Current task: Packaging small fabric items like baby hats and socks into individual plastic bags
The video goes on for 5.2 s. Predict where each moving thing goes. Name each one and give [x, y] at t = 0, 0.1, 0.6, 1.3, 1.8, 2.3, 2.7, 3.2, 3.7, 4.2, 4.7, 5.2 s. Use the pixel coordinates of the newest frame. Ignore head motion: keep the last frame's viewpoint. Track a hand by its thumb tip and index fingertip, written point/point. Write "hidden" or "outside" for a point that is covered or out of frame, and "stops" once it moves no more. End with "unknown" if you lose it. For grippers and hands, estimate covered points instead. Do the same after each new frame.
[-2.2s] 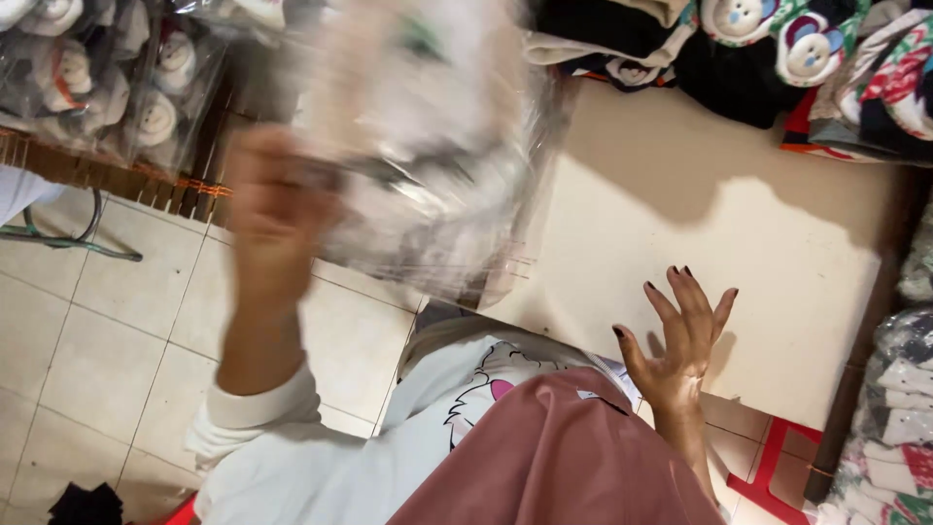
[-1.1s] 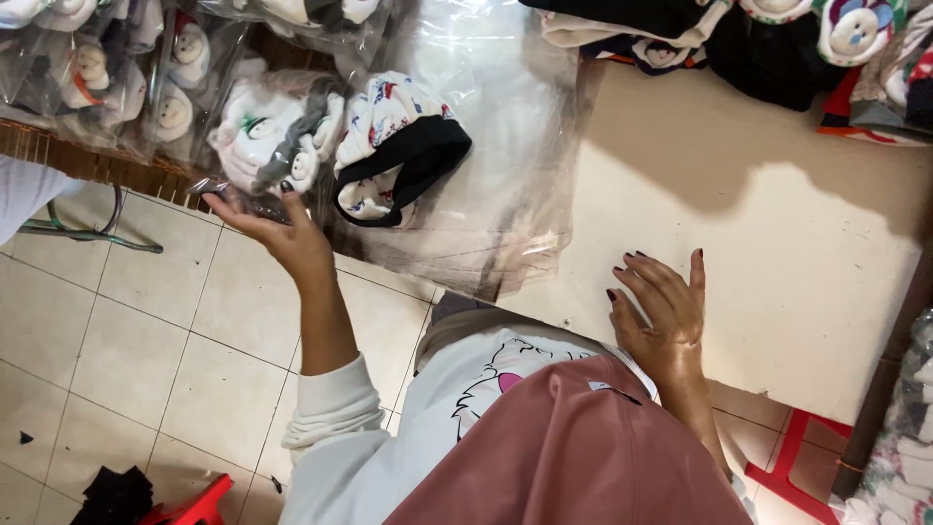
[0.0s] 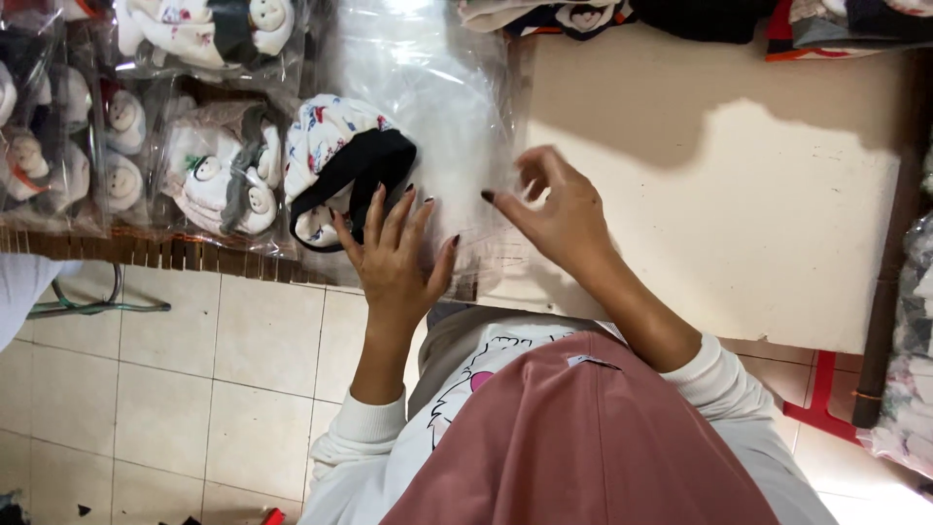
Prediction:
clear plastic bag: [430, 153] [436, 156] [519, 163] [661, 217] [686, 218] [652, 229] [640, 186] stops
red, green and white patterned baby hat: hidden hidden hidden outside outside outside outside outside [662, 166] [655, 186] [667, 185] [666, 175]
red patterned snowman bootie: hidden hidden hidden outside outside outside outside [674, 86] [716, 176] [711, 188] [827, 223] [787, 246]
red and green snowman bootie: hidden hidden hidden outside outside outside outside [602, 49] [671, 152] [721, 138] stops
left hand: [455, 238]/[432, 202] [455, 237]/[421, 194] [445, 228]/[395, 180] [613, 276]/[619, 217] [611, 277]/[620, 218] [602, 280]/[612, 218] [606, 258]/[615, 193] [601, 259]/[612, 199] [593, 221]/[611, 184] [579, 263]/[610, 209] [608, 238]/[617, 206] [605, 248]/[621, 206]
right hand: [493, 186]/[516, 168] [496, 196]/[510, 191] [603, 181]/[596, 173] [720, 281]/[773, 251] [704, 280]/[727, 244] [604, 93]/outside [524, 53]/outside outside [632, 243]/[645, 205] [722, 226]/[723, 198] [825, 259]/[841, 238] [766, 272]/[797, 269]

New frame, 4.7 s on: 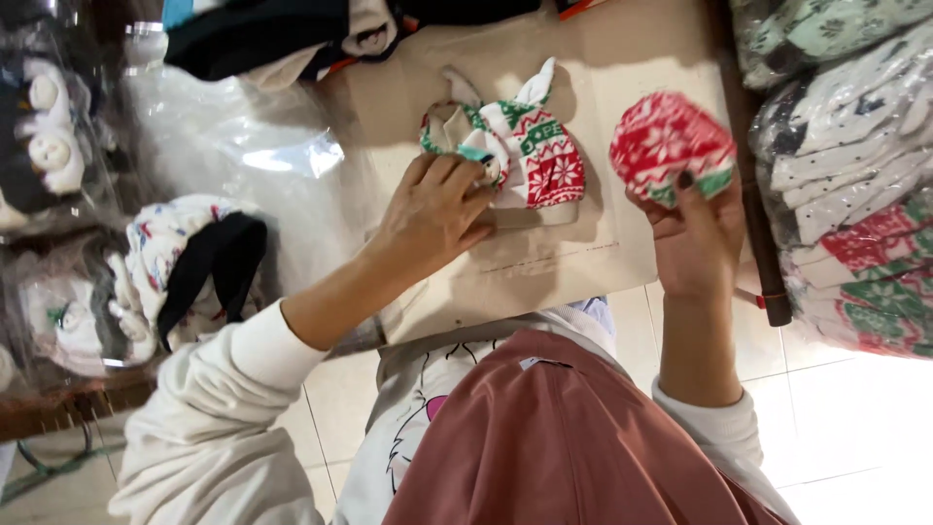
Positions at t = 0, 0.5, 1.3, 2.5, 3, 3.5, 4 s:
red, green and white patterned baby hat: [522, 157] [520, 147] [524, 122] [517, 130] stops
red patterned snowman bootie: [671, 146] [646, 181] [529, 232] [550, 210] hidden hidden hidden
red and green snowman bootie: [455, 141] [455, 141] [455, 141] [455, 141] [432, 144] [545, 205] [518, 216]
left hand: [491, 230]/[484, 197] [495, 239]/[490, 194] [497, 167]/[495, 159] [494, 212]/[499, 203] [473, 240]/[461, 212] [488, 191]/[467, 197] [498, 194]/[487, 195]
right hand: [693, 176]/[701, 149] [649, 206]/[677, 192] [546, 281]/[546, 266] [557, 232]/[557, 208] [471, 171]/[445, 141] [538, 230]/[558, 224] [498, 227]/[499, 210]

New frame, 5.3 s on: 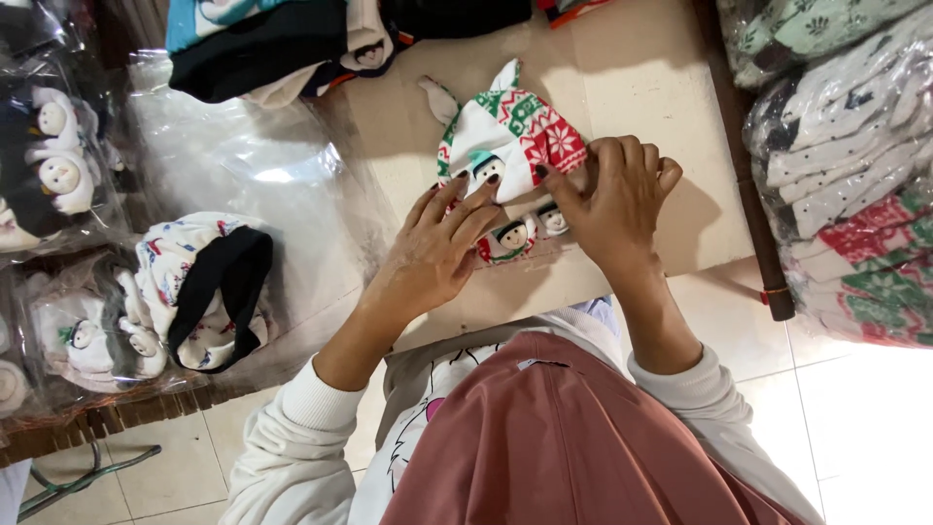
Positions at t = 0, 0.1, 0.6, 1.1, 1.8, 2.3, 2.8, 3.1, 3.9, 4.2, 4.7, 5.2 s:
clear plastic bag: [481, 182] [481, 182] [481, 182] [481, 182] [493, 182] [473, 197] [490, 171] [502, 169] [512, 161] [519, 171] [518, 166] [527, 159]
red, green and white patterned baby hat: [510, 146] [507, 148] [502, 163] [628, 124] [640, 162] [625, 166] [664, 210] [505, 324] [547, 220] [541, 198] [541, 201] [575, 211]
red and green snowman bootie: [507, 239] [507, 239] [523, 228] [665, 203] [674, 237] [663, 241] hidden hidden [596, 268] [578, 261] [588, 254] hidden
left hand: [479, 255]/[496, 213] [474, 240]/[496, 212] [496, 231]/[505, 206] [513, 285]/[498, 211] [494, 243]/[486, 215] [493, 258]/[481, 238] [480, 207]/[452, 155] [499, 223]/[444, 155] [481, 213]/[492, 178] [514, 238]/[527, 207] [513, 249]/[505, 220] [504, 231]/[508, 189]
right hand: [549, 176]/[590, 157] [541, 178]/[585, 158] [500, 251]/[505, 191] [654, 196]/[671, 151] [667, 227]/[692, 190] [652, 229]/[673, 189] [697, 289]/[711, 224] [590, 354]/[573, 307] [577, 267]/[581, 232] [563, 256]/[580, 218] [565, 249]/[585, 202] [618, 248]/[615, 243]

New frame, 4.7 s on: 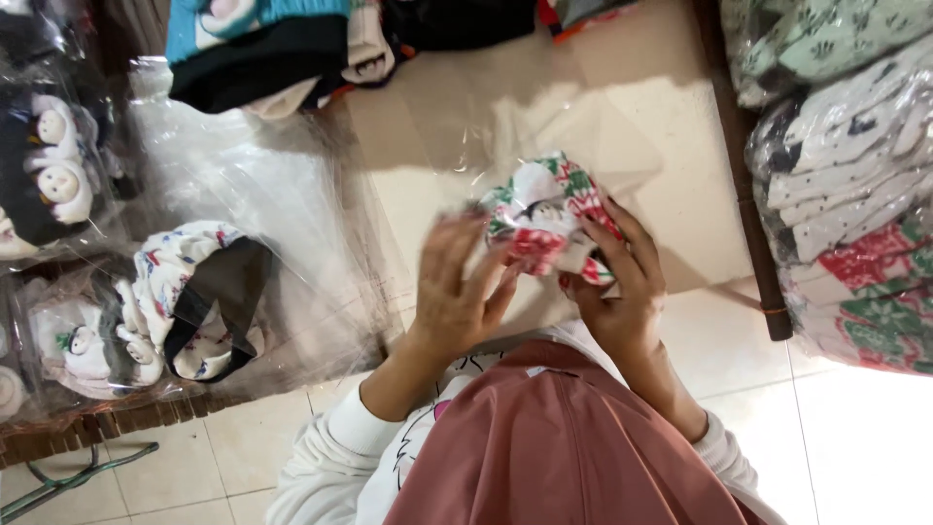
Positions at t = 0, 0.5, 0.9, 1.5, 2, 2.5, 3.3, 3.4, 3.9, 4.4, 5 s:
clear plastic bag: [525, 182] [539, 171] [545, 168] [498, 174] [501, 187] [500, 189] [483, 190] [488, 185] [498, 185] stops
red, green and white patterned baby hat: [545, 213] [578, 223] [574, 232] [556, 180] [536, 186] [528, 180] [507, 180] [514, 178] [522, 184] [525, 186] [524, 199]
red patterned snowman bootie: hidden hidden hidden hidden [577, 258] [571, 252] [550, 255] [557, 258] [568, 258] [573, 253] [567, 271]
red and green snowman bootie: [590, 267] hidden hidden hidden [530, 257] [521, 258] [517, 264] [517, 264] [514, 268] [523, 270] [518, 284]
left hand: [516, 261]/[509, 233] [508, 243]/[513, 202] [512, 214]/[510, 195] [507, 271]/[510, 254] [499, 275]/[448, 213] [499, 278]/[467, 214] [517, 271]/[538, 226] [515, 274]/[545, 237] [494, 277]/[433, 204] [492, 259]/[446, 195] [474, 260]/[411, 207]
right hand: [568, 261]/[589, 215] [620, 260]/[617, 255] [611, 264]/[609, 257] [556, 250]/[622, 195] [607, 239]/[632, 190] [601, 229]/[637, 188] [579, 237]/[581, 200] [584, 233]/[589, 214] [601, 228]/[589, 217] [606, 220]/[614, 213] [605, 236]/[619, 204]

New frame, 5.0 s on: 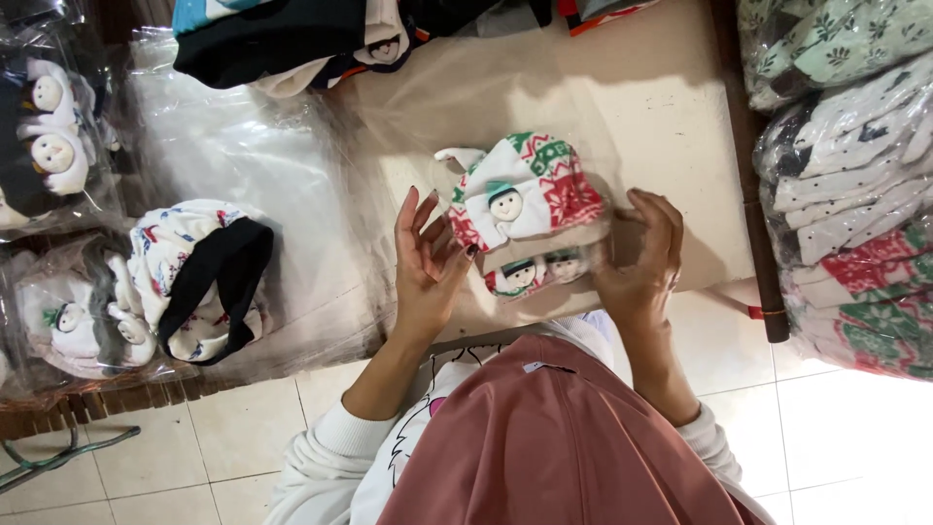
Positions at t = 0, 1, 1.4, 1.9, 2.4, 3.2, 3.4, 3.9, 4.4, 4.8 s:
clear plastic bag: [499, 175] [501, 178] [522, 145] [518, 58] [541, 69] [517, 151] [522, 144] [522, 124] [515, 158] [515, 157]
red, green and white patterned baby hat: [525, 190] [524, 188] [522, 152] [510, 51] [525, 51] [526, 104] [529, 102] [535, 102] [526, 147] [515, 145]
red patterned snowman bootie: [564, 264] [558, 265] hidden hidden hidden [490, 178] [486, 171] [470, 155] [478, 210] [471, 213]
red and green snowman bootie: [515, 276] [506, 270] hidden hidden hidden [458, 139] [455, 130] [452, 113] [447, 141] [443, 146]
left hand: [471, 250]/[410, 193] [500, 301]/[481, 273] [417, 160]/[425, 139] [339, 5]/[335, 29] [363, 75]/[366, 84] [481, 228]/[477, 217] [453, 209]/[453, 206] [426, 196]/[430, 185] [478, 222]/[480, 166] [517, 222]/[504, 154]
right hand: [604, 230]/[620, 199] [603, 246]/[608, 231] [636, 91]/[609, 73] unknown

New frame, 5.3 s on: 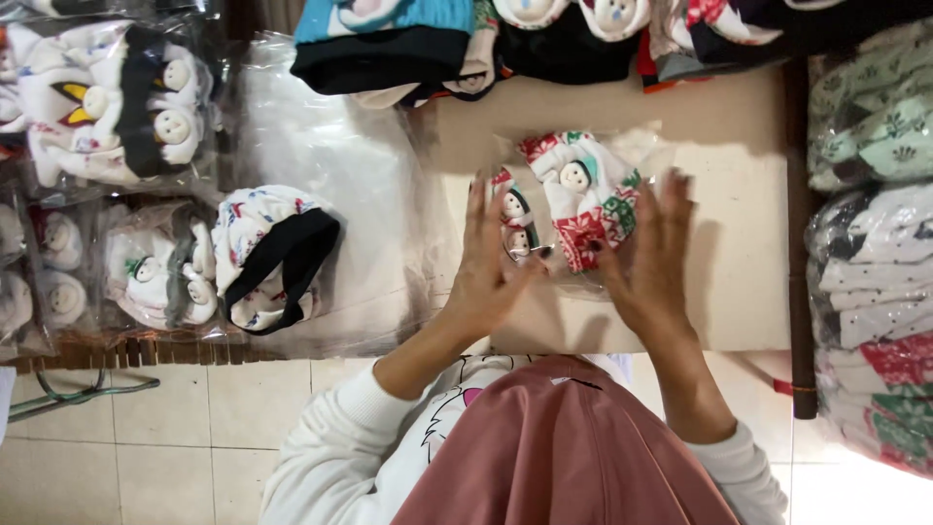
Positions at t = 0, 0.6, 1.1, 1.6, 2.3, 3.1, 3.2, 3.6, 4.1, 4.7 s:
clear plastic bag: [576, 204] [553, 234] [437, 195] [531, 246] [98, 281] [128, 289] stops
red, green and white patterned baby hat: [586, 197] [553, 228] [436, 179] [529, 248] [99, 253] [122, 274] stops
red patterned snowman bootie: [519, 244] [513, 279] [422, 262] [486, 327] [155, 304] [181, 326] stops
red and green snowman bootie: [509, 201] [498, 234] [370, 231] [445, 284] [80, 334] [134, 343] stops
clear plastic bag: hidden hidden hidden hidden [346, 238] [352, 225] [369, 224] [531, 220] [553, 218] [552, 223]
left hand: [543, 258]/[507, 185] [513, 243]/[505, 217] [406, 230]/[394, 197] [463, 298]/[461, 252] [117, 319]/[119, 316] [318, 267]/[263, 237] [320, 261]/[281, 230] [432, 275]/[420, 233] [546, 282]/[548, 233] [545, 284]/[544, 237]
right hand: [596, 246]/[637, 181] [585, 283]/[606, 226] [587, 289]/[579, 254] [624, 278]/[590, 254] [603, 288]/[568, 237] [426, 253]/[432, 246] [452, 240]/[453, 238] [632, 239]/[631, 241] [654, 253]/[672, 254] [486, 110]/[499, 13]

